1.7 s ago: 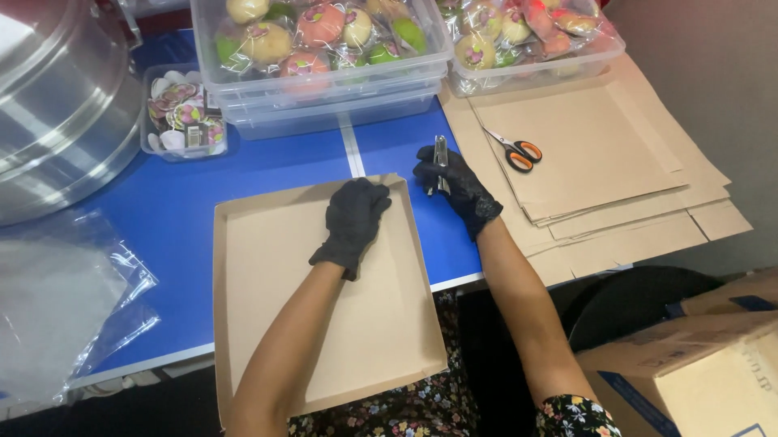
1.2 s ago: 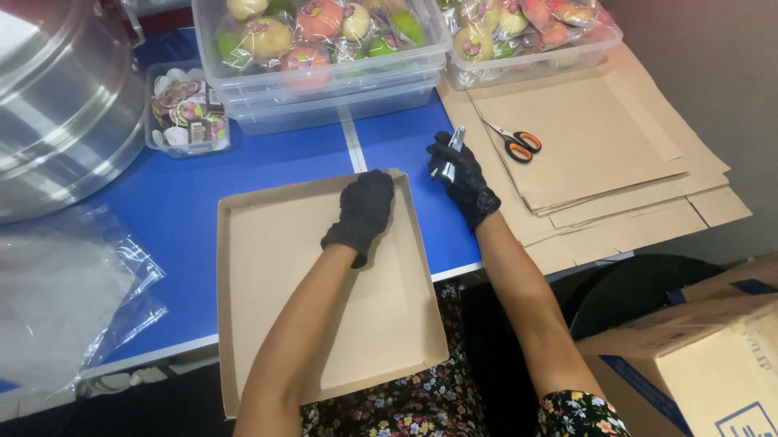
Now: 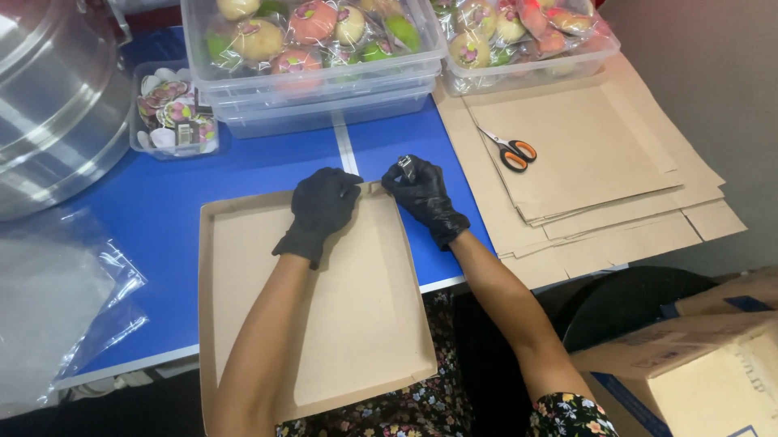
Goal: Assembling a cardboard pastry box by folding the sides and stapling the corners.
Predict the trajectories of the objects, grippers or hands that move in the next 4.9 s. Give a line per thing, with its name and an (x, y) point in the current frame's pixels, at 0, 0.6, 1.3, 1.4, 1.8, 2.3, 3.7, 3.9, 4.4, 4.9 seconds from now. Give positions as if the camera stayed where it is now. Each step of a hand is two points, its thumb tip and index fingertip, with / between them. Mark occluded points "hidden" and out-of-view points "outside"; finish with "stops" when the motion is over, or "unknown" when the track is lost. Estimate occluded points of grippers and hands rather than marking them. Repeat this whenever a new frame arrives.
red and silver stapler: (405, 171) (396, 177) (428, 159) (421, 156) (395, 158) (380, 170) (383, 171) (380, 170) (381, 168) (387, 162)
left hand: (357, 189)/(357, 181) (380, 192)/(374, 186) (370, 187)/(363, 173) (364, 186)/(355, 171) (364, 185)/(354, 172) (364, 187)/(355, 171) (366, 189)/(359, 170) (376, 198)/(364, 166) (390, 185)/(372, 169) (386, 194)/(371, 160)
right hand: (387, 177)/(392, 174) (386, 191)/(381, 177) (445, 139)/(416, 144) (437, 141)/(413, 142) (385, 163)/(387, 148) (361, 186)/(370, 182) (363, 184)/(372, 184) (360, 183)/(373, 183) (365, 182)/(373, 184) (366, 177)/(377, 180)

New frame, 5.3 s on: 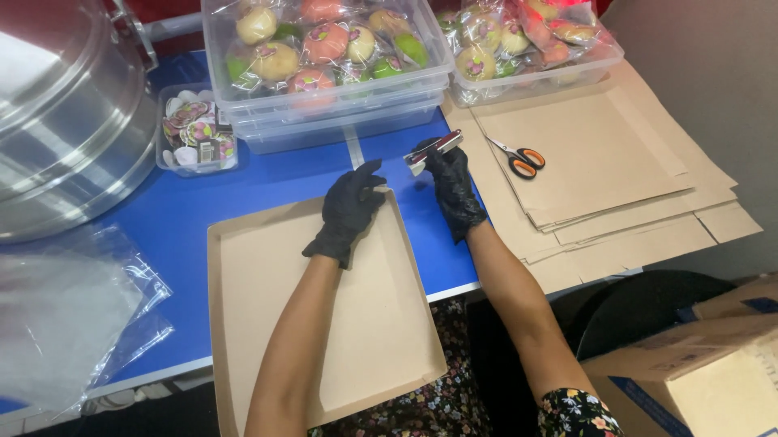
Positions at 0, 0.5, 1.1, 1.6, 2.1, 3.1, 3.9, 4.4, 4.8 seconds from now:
left hand: (385, 197)/(379, 163) (384, 200)/(377, 189) (345, 178)/(343, 165) (373, 192)/(366, 188) (380, 201)/(367, 196) (397, 213)/(389, 209) (382, 198)/(380, 194) stops
right hand: (424, 146)/(423, 141) (447, 141)/(433, 141) (451, 142)/(435, 142) (408, 155)/(418, 140) (412, 167)/(408, 147) (391, 193)/(385, 184) (386, 195)/(386, 185) (388, 192)/(389, 189) (382, 194)/(382, 188)

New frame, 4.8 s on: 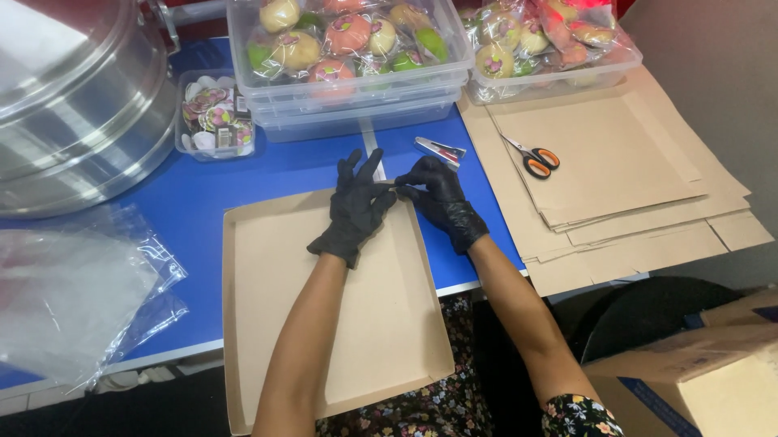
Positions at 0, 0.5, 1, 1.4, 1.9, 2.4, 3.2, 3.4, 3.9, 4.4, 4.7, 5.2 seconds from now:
orange and black scissors: (532, 157) (532, 157) (532, 157) (532, 157) (532, 157) (532, 157) (532, 157) (528, 154) (517, 158) (452, 195) (442, 192) (447, 196)
left hand: (396, 192)/(392, 189) (395, 192)/(393, 188) (396, 191)/(398, 187) (398, 192)/(396, 181) (396, 192)/(392, 188) (393, 190)/(389, 189) (409, 194)/(405, 187) (407, 195)/(402, 188) (409, 199)/(404, 193) (409, 195)/(401, 186) (406, 188)/(395, 169) (409, 193)/(390, 158)
right hand: (397, 187)/(397, 181) (402, 185)/(402, 182) (412, 176)/(412, 169) (401, 182)/(410, 179) (405, 192)/(403, 180) (404, 191)/(395, 185) (475, 153)/(477, 145) (526, 162)/(529, 151) (524, 179)/(525, 172) (465, 208)/(452, 200) (457, 208)/(441, 192) (457, 213)/(449, 205)

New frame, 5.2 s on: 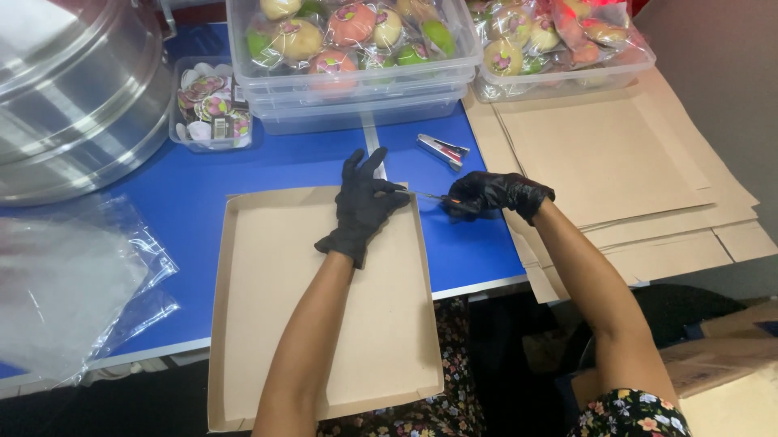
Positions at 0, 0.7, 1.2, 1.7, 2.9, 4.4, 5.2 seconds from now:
orange and black scissors: (447, 199) (457, 179) (519, 137) (514, 141) (502, 152) stops
left hand: (409, 194)/(389, 157) (395, 191)/(395, 171) (369, 214)/(366, 203) (382, 208)/(382, 206) (278, 176)/(271, 161) (280, 156)/(276, 144) (401, 191)/(396, 183)
right hand: (457, 215)/(449, 206) (450, 196)/(448, 183) (504, 147)/(517, 142) (508, 154)/(525, 159) (434, 161)/(439, 139) (401, 190)/(404, 176) (403, 174)/(405, 159)

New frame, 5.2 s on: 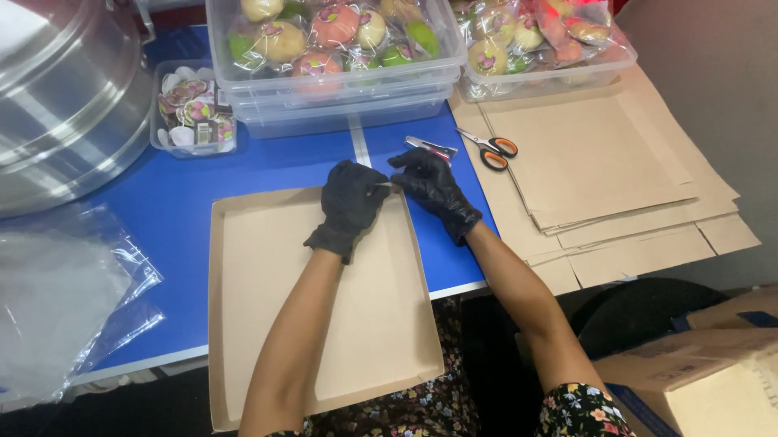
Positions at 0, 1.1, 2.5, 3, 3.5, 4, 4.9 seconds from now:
red and silver stapler: (433, 148) (425, 154) (400, 169) (403, 169) (404, 167) (405, 167) (433, 148)
left hand: (391, 189)/(385, 181) (389, 186)/(381, 167) (386, 184)/(379, 158) (384, 183)/(382, 161) (405, 193)/(389, 158) (404, 193)/(387, 171) (383, 190)/(382, 165)
right hand: (392, 171)/(393, 156) (428, 157)/(418, 140) (388, 178)/(391, 170) (388, 174)/(395, 172) (387, 177)/(396, 177) (390, 177)/(398, 177) (422, 150)/(426, 136)

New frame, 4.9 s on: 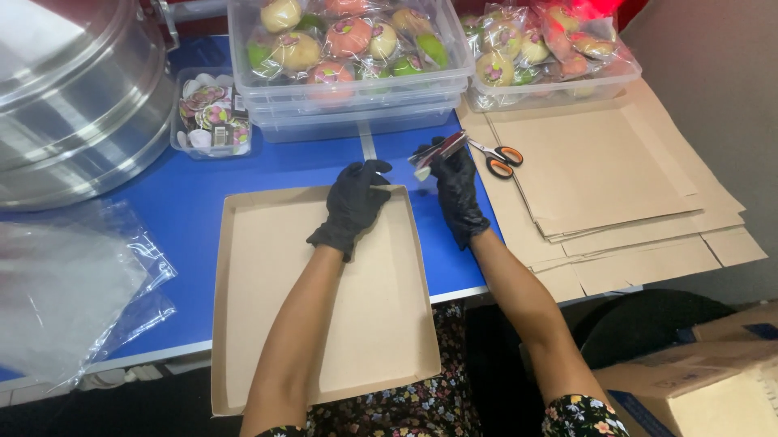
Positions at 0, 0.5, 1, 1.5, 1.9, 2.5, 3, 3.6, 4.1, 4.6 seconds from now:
folded cardboard box tray: (323, 295) (323, 293) (323, 293) (323, 292) (323, 294) (320, 294) (315, 293) (319, 283) (299, 235) (312, 237)
red and silver stapler: (438, 153) (453, 148) (453, 149) (460, 154) (459, 168) (443, 146) (440, 148) (427, 164) stops
left hand: (388, 194)/(388, 170) (387, 192)/(386, 170) (387, 190)/(388, 169) (388, 192)/(388, 175) (386, 192)/(388, 176) (389, 196)/(391, 169) (387, 184)/(390, 160) (385, 370)/(385, 348) (392, 281)/(386, 270) (356, 294)/(341, 278)
right hand: (427, 155)/(432, 141) (462, 141)/(454, 136) (460, 145)/(452, 137) (473, 154)/(455, 143) (466, 159)/(447, 154) (450, 146)/(441, 128) (444, 143)/(439, 131) (418, 173)/(425, 155) (418, 171)/(428, 158) (418, 172)/(429, 152)

